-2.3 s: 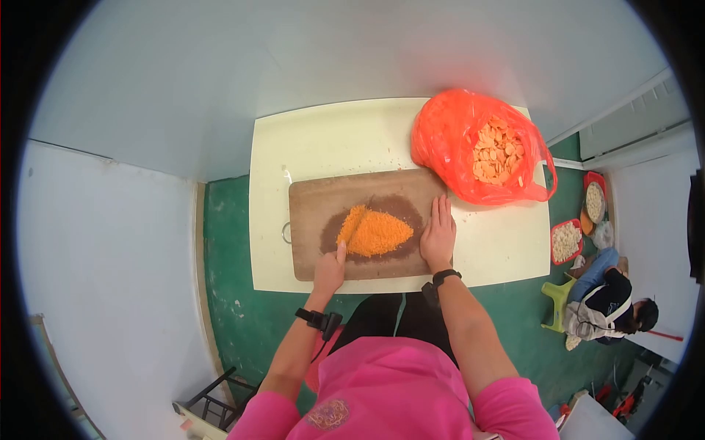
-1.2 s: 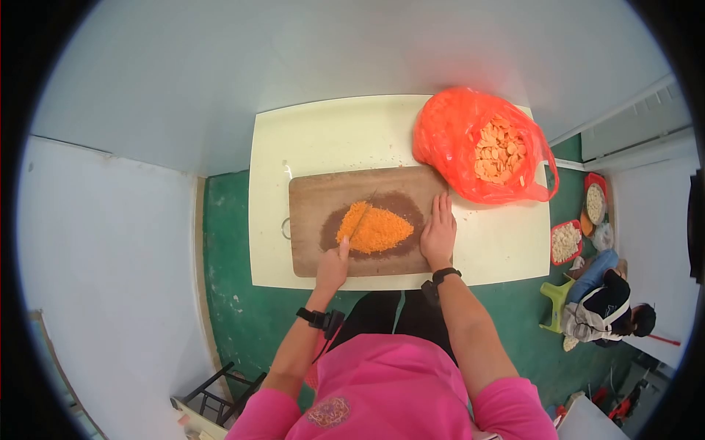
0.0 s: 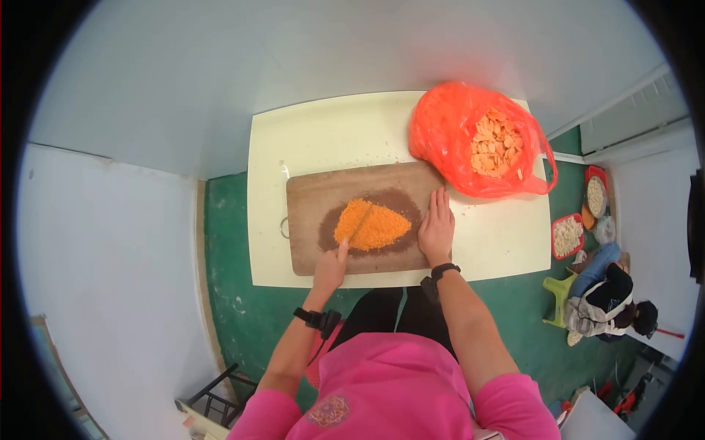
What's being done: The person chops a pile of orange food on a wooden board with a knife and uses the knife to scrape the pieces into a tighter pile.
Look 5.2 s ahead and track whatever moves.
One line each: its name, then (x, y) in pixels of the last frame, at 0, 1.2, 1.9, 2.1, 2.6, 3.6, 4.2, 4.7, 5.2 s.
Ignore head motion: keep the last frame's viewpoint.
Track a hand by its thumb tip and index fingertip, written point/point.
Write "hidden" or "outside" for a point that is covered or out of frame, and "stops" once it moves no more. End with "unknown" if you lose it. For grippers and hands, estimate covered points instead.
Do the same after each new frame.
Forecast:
black kitchen knife: (355, 231) (360, 229) (364, 226) (363, 230) (367, 230) (368, 229) (372, 230) (372, 231) (359, 230)
left hand: (346, 242)/(344, 261) (347, 244)/(344, 265) (351, 243)/(348, 263) (352, 241)/(349, 261) (355, 242)/(350, 261) (360, 241)/(352, 261) (360, 244)/(352, 263) (359, 243)/(351, 262) (350, 240)/(346, 261)

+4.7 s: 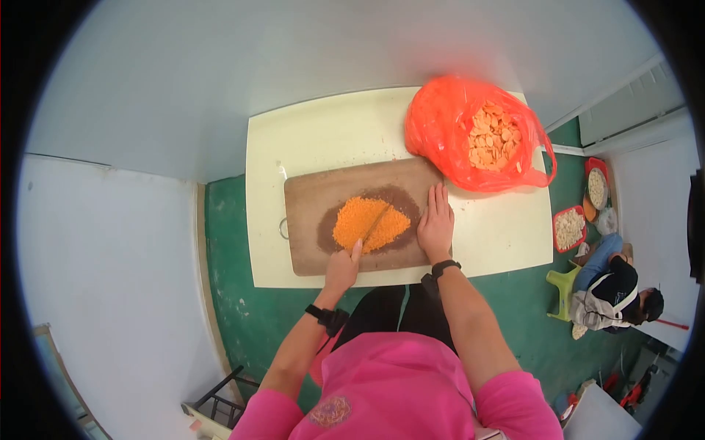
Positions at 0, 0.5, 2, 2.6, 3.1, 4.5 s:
black kitchen knife: (371, 229) (358, 228) (367, 229) (370, 232) (335, 212) (355, 219)
left hand: (358, 241)/(351, 261) (348, 239)/(345, 259) (354, 244)/(349, 262) (355, 243)/(349, 262) (322, 227)/(321, 250) (344, 234)/(340, 257)

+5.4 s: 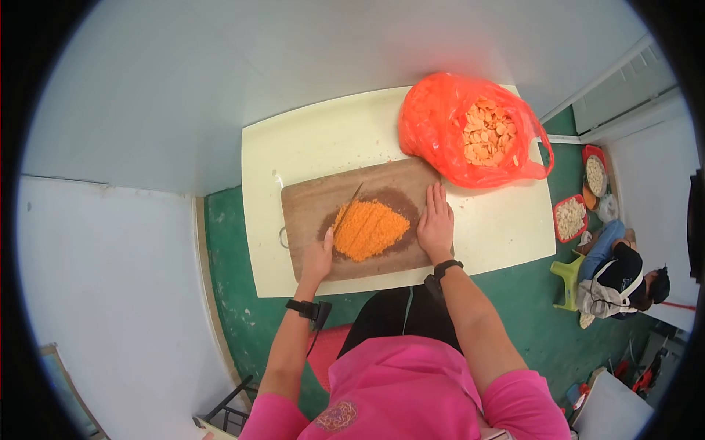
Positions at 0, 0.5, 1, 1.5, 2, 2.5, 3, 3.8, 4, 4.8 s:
black kitchen knife: (343, 217) (350, 229) (359, 229) (362, 231) (367, 232) (373, 235) (366, 232) (366, 231) (370, 232) (378, 235)
left hand: (329, 230)/(324, 254) (338, 237)/(335, 258) (346, 243)/(341, 264) (351, 245)/(348, 265) (354, 245)/(349, 266) (360, 251)/(353, 272) (355, 244)/(350, 265) (355, 244)/(348, 265) (356, 247)/(351, 267) (362, 248)/(356, 268)

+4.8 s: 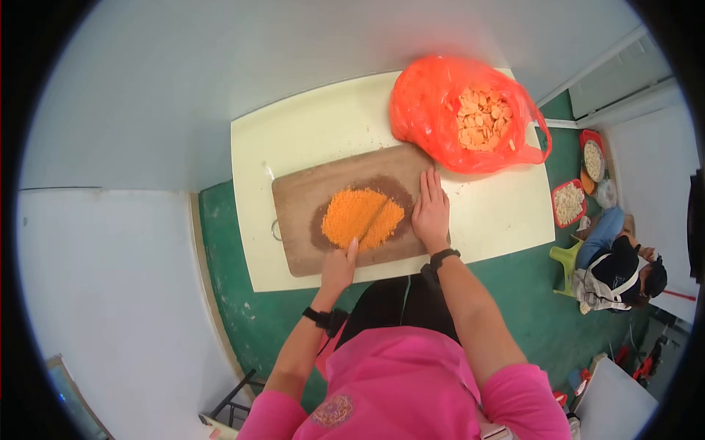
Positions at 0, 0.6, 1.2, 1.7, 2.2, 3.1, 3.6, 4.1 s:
black kitchen knife: (370, 224) (366, 223) (375, 230) (394, 264) (393, 270) (360, 244) (367, 226) (400, 210)
left hand: (354, 239)/(350, 259) (352, 238)/(347, 261) (357, 251)/(352, 267) (381, 283)/(365, 284) (385, 288)/(366, 285) (342, 257)/(339, 273) (342, 252)/(359, 270) (354, 256)/(363, 270)

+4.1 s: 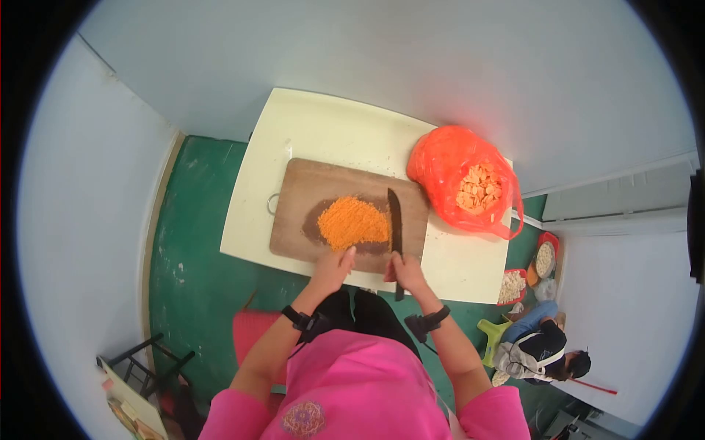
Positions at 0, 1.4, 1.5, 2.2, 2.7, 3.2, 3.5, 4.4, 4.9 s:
black kitchen knife: (397, 231) (388, 262) (388, 262) (366, 251) (380, 220) (359, 212) stops
left hand: (352, 252)/(350, 268) (283, 324)/(271, 316) (282, 338)/(269, 331) (284, 352)/(270, 345) (271, 334)/(256, 324) (292, 225)/(287, 203) (308, 233)/(309, 186) unknown
right hand: (393, 252)/(389, 268) (406, 254)/(426, 260) (404, 255)/(423, 258) (382, 244)/(403, 245) (394, 230)/(397, 251) (371, 227)/(370, 244) (367, 233)/(363, 251) stops

